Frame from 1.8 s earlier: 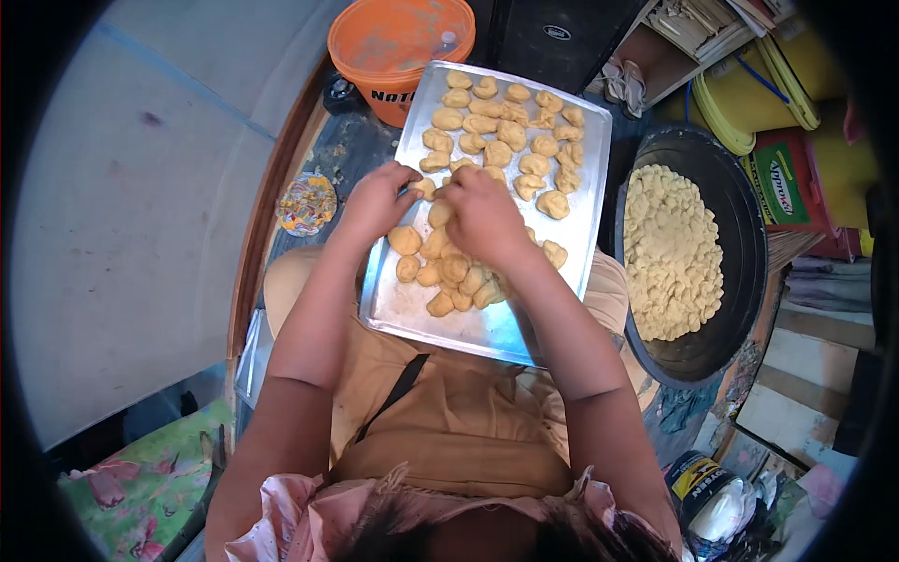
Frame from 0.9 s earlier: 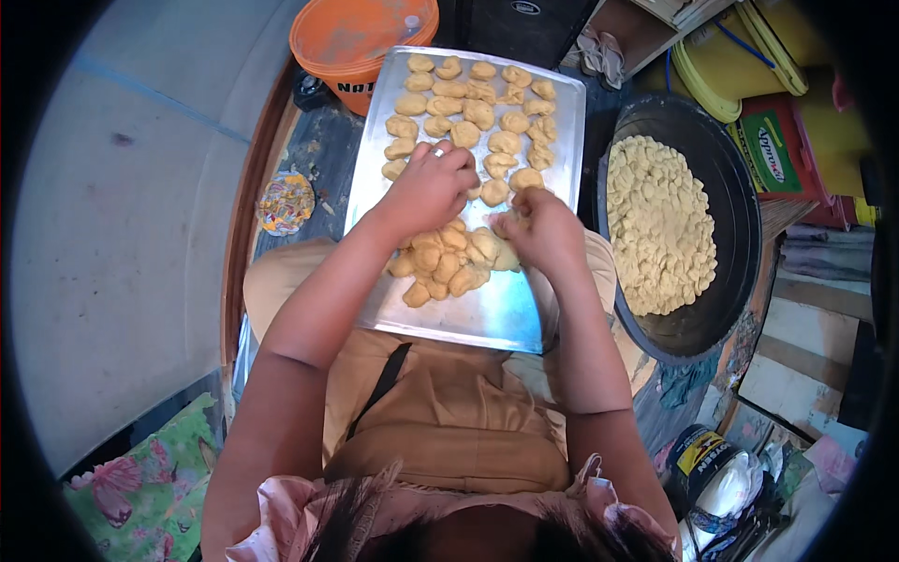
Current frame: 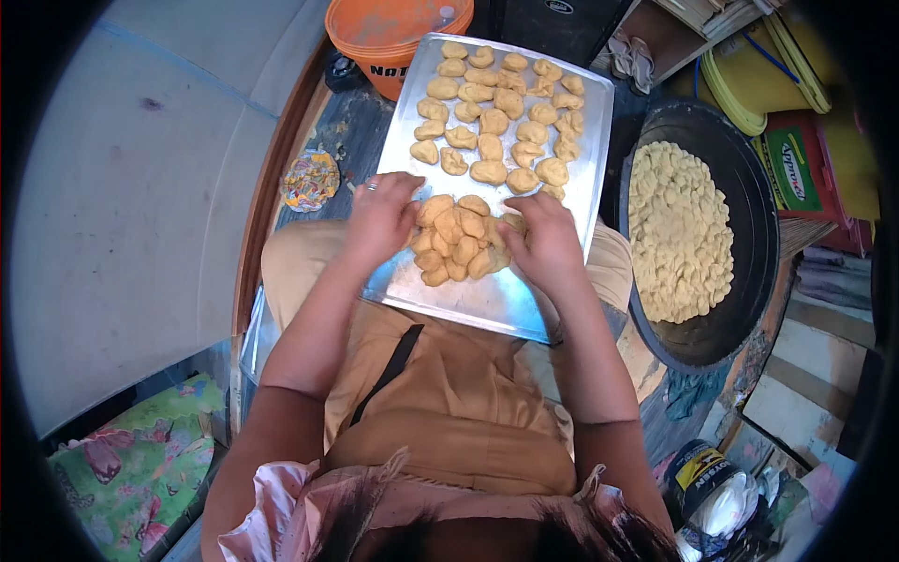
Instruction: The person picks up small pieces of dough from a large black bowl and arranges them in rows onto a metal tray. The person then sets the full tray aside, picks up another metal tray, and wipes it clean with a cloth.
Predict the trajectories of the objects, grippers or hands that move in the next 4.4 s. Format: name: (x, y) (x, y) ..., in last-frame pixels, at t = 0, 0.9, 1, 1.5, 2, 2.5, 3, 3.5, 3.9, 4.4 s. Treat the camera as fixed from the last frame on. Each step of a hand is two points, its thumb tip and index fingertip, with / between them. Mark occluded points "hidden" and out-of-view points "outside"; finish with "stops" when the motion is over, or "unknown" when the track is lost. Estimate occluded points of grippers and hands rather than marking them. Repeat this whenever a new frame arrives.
folded dough piece: (437, 211) (454, 199) (476, 195) (493, 202) (468, 200) (487, 200) stops
small dough piece: (472, 223) (488, 219) (512, 221) (516, 204) (524, 205) (519, 215) (517, 216) stops
left hand: (414, 205)/(421, 180) (449, 190)/(450, 179) (471, 177)/(479, 162) (487, 197)/(491, 179) (481, 206)/(484, 184) (480, 221)/(486, 190) (510, 220)/(521, 211) (490, 245)/(509, 229) (409, 194)/(408, 175) (448, 206)/(451, 187)
right hand: (503, 226)/(513, 201) (512, 222)/(507, 215) (525, 220)/(517, 212) (502, 214)/(522, 181) (518, 211)/(537, 184) (524, 226)/(533, 211) (553, 234)/(551, 224) (551, 199)/(555, 187) (536, 182)/(550, 166) (513, 224)/(515, 209)

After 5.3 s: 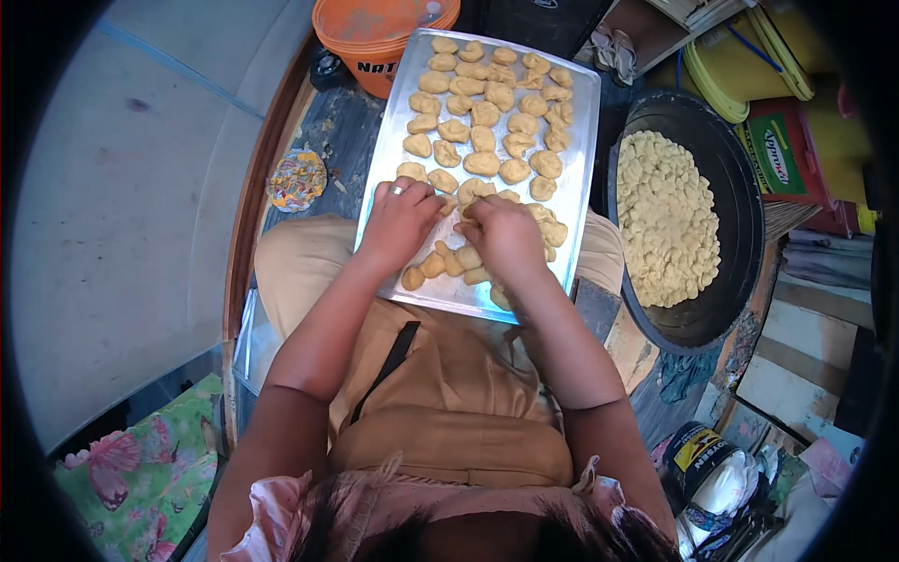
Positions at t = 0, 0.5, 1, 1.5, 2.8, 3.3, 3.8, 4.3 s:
left hand: (429, 218)/(442, 199) (468, 225)/(469, 212) (498, 233)/(509, 219) (499, 257)/(518, 240) (429, 250)/(435, 225) (424, 292)/(435, 276) (419, 246)/(431, 228) (390, 230)/(388, 211)
right hand: (466, 226)/(472, 209) (515, 237)/(517, 224) (583, 216)/(575, 213) (533, 270)/(551, 256) (477, 270)/(479, 250) (501, 274)/(501, 261) (494, 255)/(491, 242) (433, 214)/(435, 201)

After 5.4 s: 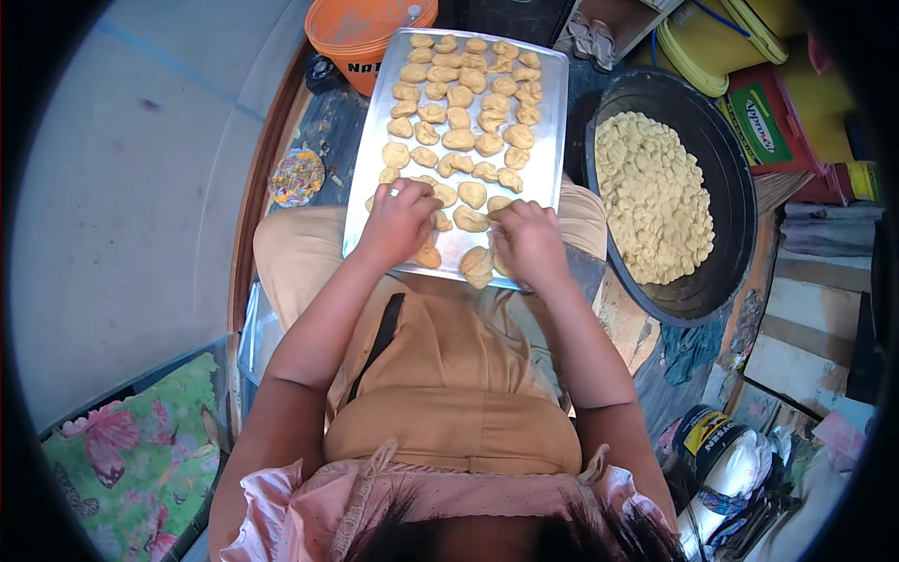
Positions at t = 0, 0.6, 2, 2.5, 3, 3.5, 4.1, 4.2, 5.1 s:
clump of dough pieces: hidden (507, 245) (528, 239) (488, 243) (488, 258) (513, 261) (545, 268) (566, 258) (588, 244)
left hand: (431, 220)/(438, 207) (456, 225)/(477, 209) (384, 242)/(396, 222) (423, 247)/(428, 229) (461, 258)/(475, 244) (454, 260)/(470, 240) (485, 260)/(502, 247) (483, 253)/(499, 238) (419, 259)/(428, 241)
right hand: (499, 232)/(496, 219) (525, 236)/(528, 222) (540, 243)/(537, 221) (491, 250)/(494, 228) (504, 261)/(502, 251) (520, 260)/(518, 251) (553, 253)/(556, 238) (573, 244)/(571, 231) (607, 231)/(592, 211)

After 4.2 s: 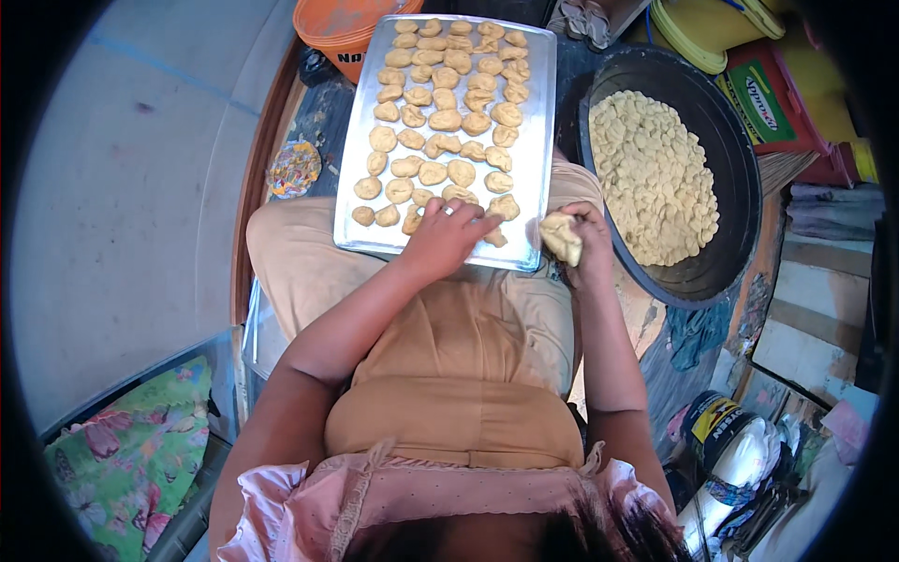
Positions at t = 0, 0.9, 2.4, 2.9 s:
clump of dough pieces: (560, 237) (583, 222) (539, 82) hidden
left hand: (475, 235)/(490, 218) (410, 242)/(418, 224) (458, 248)/(469, 231) (273, 235)/(266, 222)
right hand: (568, 222)/(565, 209) (602, 208)/(586, 188) (526, 64)/(535, 56) (666, 135)/(664, 135)

